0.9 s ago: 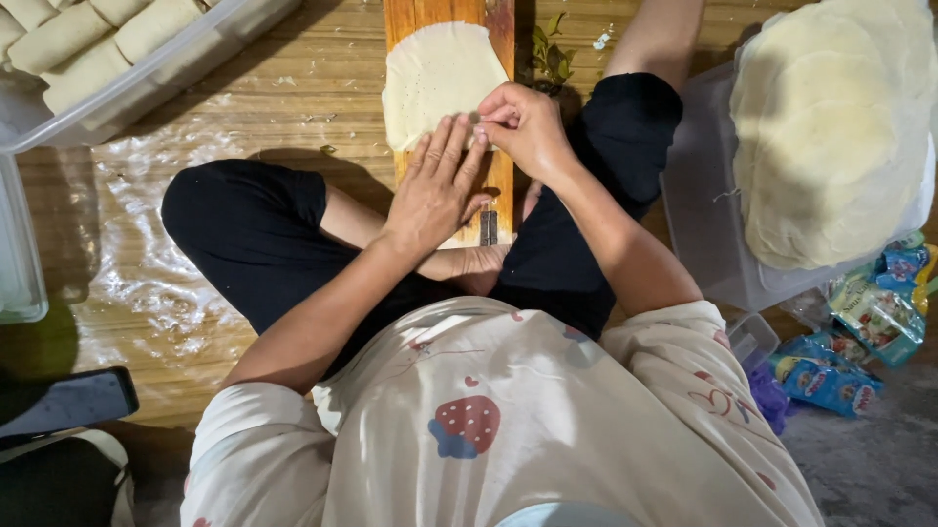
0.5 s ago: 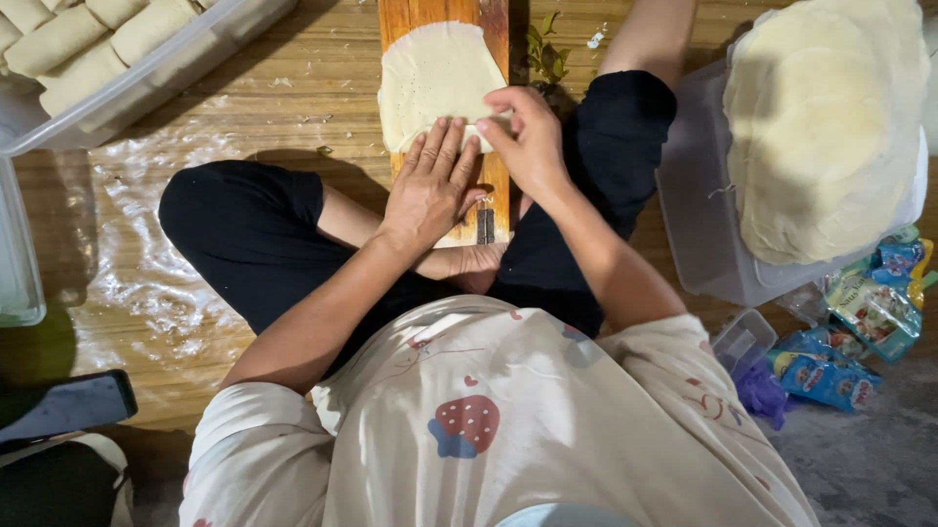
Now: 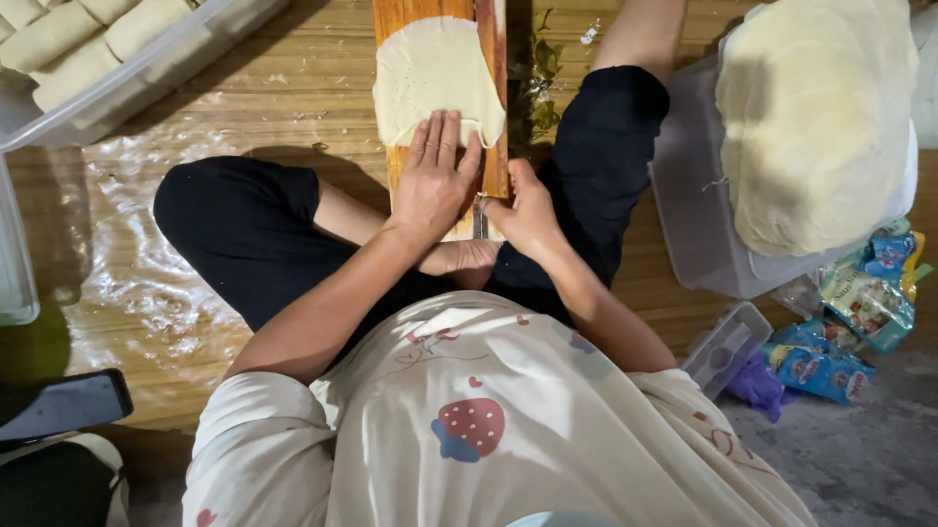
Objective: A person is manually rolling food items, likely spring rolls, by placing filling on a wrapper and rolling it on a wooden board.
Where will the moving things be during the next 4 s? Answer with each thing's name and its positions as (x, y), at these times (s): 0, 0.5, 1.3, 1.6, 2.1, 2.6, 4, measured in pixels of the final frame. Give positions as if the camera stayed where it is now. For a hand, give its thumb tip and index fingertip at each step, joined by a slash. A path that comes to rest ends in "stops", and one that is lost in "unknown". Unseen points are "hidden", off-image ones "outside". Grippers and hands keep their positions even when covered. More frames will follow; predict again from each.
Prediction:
pale spring roll wrapper: (437, 83) (418, 84) (416, 89) (416, 86) (425, 86) (428, 85) (450, 82)
hinged wooden board flap: (494, 91) (473, 96) (483, 100) stops
left hand: (477, 164)/(477, 133) (442, 166)/(454, 118) (410, 153)/(366, 118) (381, 140)/(378, 143) (431, 151)/(417, 130) (424, 142)/(416, 129) (441, 110)/(442, 95)
right hand: (479, 206)/(493, 180) (455, 213)/(491, 158) (428, 160)/(426, 148) (402, 147)/(401, 146) (410, 88)/(411, 52) (421, 87)/(418, 52) (473, 117)/(471, 108)

